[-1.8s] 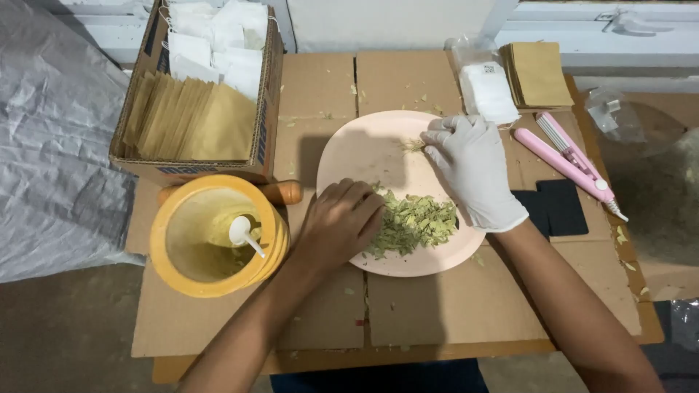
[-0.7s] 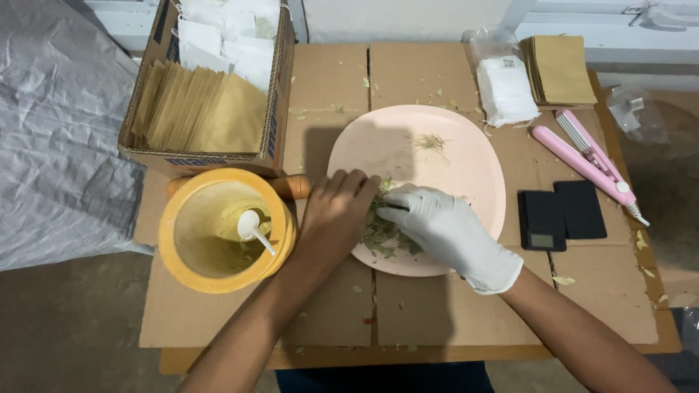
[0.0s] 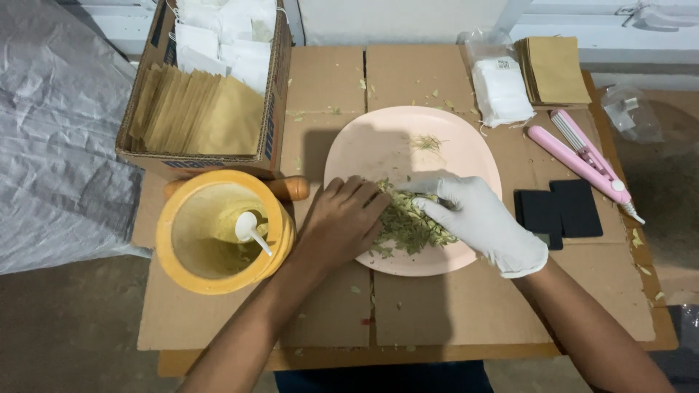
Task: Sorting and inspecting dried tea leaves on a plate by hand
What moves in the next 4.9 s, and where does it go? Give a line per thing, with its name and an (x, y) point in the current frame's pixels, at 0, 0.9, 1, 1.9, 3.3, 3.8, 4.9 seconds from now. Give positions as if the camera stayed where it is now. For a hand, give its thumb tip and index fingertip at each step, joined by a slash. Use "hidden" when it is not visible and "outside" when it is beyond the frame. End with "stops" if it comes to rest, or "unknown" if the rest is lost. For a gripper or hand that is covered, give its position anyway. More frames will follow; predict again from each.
pile of dried green tea leaves: (408, 224) (421, 221) (422, 221) (430, 219) (430, 220) (412, 227) (402, 226)
left hand: (379, 217)/(384, 203) (399, 214)/(393, 214) (399, 213)/(394, 213) (396, 215)/(396, 208) (405, 218)/(406, 209) (409, 217)/(406, 213) (398, 213)/(397, 216)
right hand: (405, 201)/(412, 200) (443, 204)/(430, 195) (451, 208)/(438, 198) (467, 203)/(448, 197) (440, 199)/(441, 195) (411, 210)/(406, 204) (410, 209)/(413, 208)

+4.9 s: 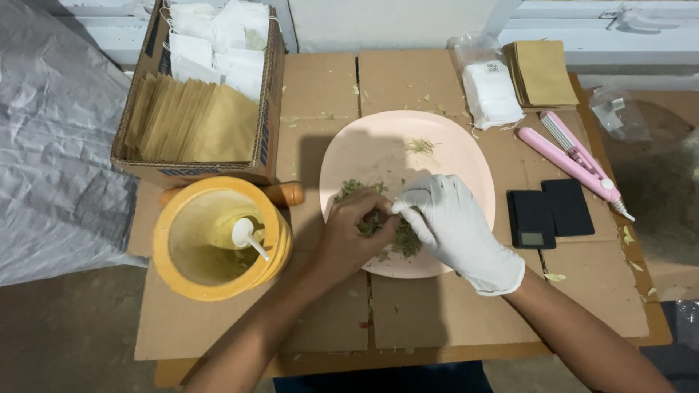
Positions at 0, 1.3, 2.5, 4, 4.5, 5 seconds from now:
pile of dried green tea leaves: (398, 229) (412, 230) (418, 228) stops
left hand: (393, 216)/(392, 219) (372, 209)/(382, 201) (408, 221)/(403, 223) (410, 225)/(408, 220) (426, 234)/(410, 217) (410, 222)/(407, 222)
right hand: (405, 212)/(408, 211) (434, 150)/(433, 139) (419, 225)/(417, 211) (427, 212)/(428, 205) (417, 214)/(418, 208) (421, 211)/(419, 206)

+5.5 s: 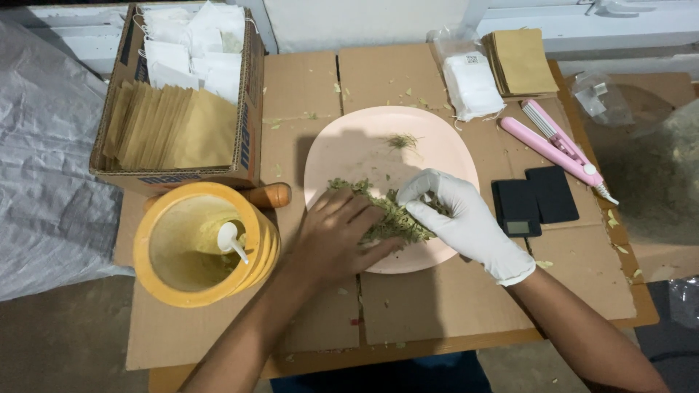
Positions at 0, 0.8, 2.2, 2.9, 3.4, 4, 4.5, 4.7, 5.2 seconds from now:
pile of dried green tea leaves: (398, 221) (391, 220) (390, 222) (380, 227) (382, 227) (384, 229) (375, 231) (385, 229) (396, 227)
left hand: (399, 238)/(382, 219) (364, 211)/(366, 211) (359, 204)/(361, 207) (357, 201)/(360, 204) (364, 201)/(367, 202) (379, 212)/(379, 207) (368, 203)/(369, 201) (375, 217)/(376, 211) (388, 224)/(388, 220)
right hand: (403, 205)/(402, 199) (411, 218)/(408, 208) (422, 208)/(426, 202) (397, 229)/(411, 220) (397, 218)/(395, 205) (389, 209)/(388, 204) (386, 229)/(386, 219) (391, 215)/(386, 202) (387, 211)/(389, 211)

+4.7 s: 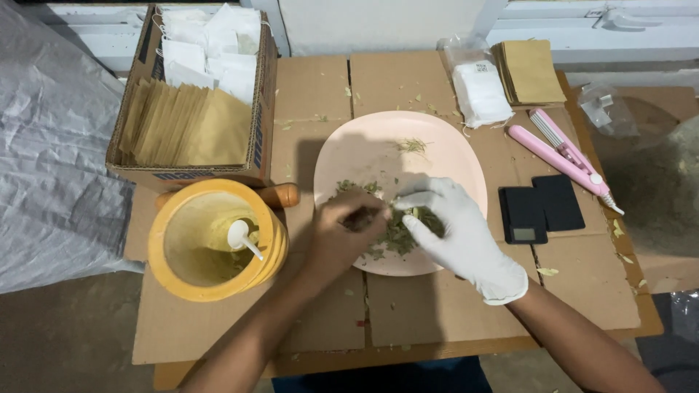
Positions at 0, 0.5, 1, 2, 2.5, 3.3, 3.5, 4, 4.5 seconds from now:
pile of dried green tea leaves: (395, 231) (406, 230) (417, 223) (417, 223) (417, 223) (385, 222) (381, 222) (371, 226) (372, 227)
left hand: (386, 219)/(387, 213) (399, 226)/(400, 222) (399, 229)/(397, 220) (387, 223)/(389, 211) (385, 221)/(390, 209) (352, 207)/(363, 190) (346, 196)/(358, 178) (338, 194)/(348, 177) (348, 202)/(356, 185)
right hand: (403, 217)/(398, 204) (399, 213)/(400, 214) (423, 161)/(425, 159) (417, 137)/(424, 119) (403, 156)/(410, 138) (409, 207)/(409, 203) (400, 207)/(396, 204) (371, 212)/(364, 210) (375, 215)/(378, 213)

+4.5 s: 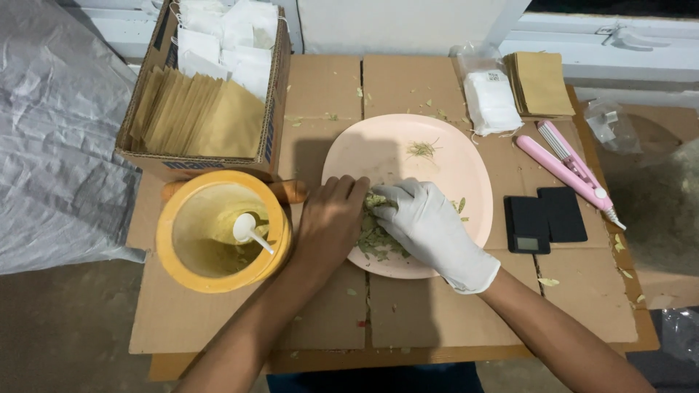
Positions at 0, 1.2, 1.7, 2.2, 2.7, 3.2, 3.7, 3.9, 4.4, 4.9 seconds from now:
pile of dried green tea leaves: (378, 227) (377, 229) (389, 232) (389, 232) (384, 232) (395, 227) (396, 229) (395, 230) (396, 231) (401, 229)
left hand: (355, 200)/(364, 184) (357, 203)/(363, 200) (379, 218)/(373, 212) (389, 217)/(377, 216) (367, 201)/(359, 206) (370, 207)/(362, 207) (376, 210)/(369, 208) (374, 209)/(371, 206) (385, 213)/(376, 213) (384, 213)/(374, 214)
right hand: (381, 215)/(384, 214) (373, 218)/(378, 215) (391, 213)/(395, 212) (391, 212)/(396, 208) (383, 221)/(392, 229) (404, 209)/(404, 200) (400, 211)/(407, 206) (400, 213)/(407, 206) (396, 217)/(404, 210) (404, 213)/(407, 197)

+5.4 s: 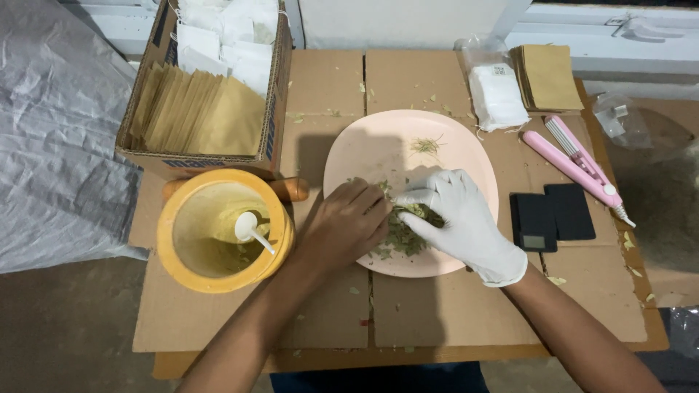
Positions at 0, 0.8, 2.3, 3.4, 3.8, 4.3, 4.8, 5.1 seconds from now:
pile of dried green tea leaves: (404, 229) (419, 223) (395, 228) (396, 226) (397, 228) (418, 225) stops
left hand: (390, 212)/(380, 212) (389, 210)/(379, 208) (371, 202)/(371, 201) (381, 207)/(376, 209) (384, 208)/(378, 207) (380, 202)/(380, 201) (375, 201)/(379, 205) (379, 207)/(381, 200)
right hand: (403, 216)/(404, 201) (439, 147)/(444, 145) (396, 200)/(402, 199) (397, 207)/(404, 194) (390, 206)/(396, 202) (441, 147)/(446, 144) (433, 154)/(433, 145) (472, 177)/(474, 172)

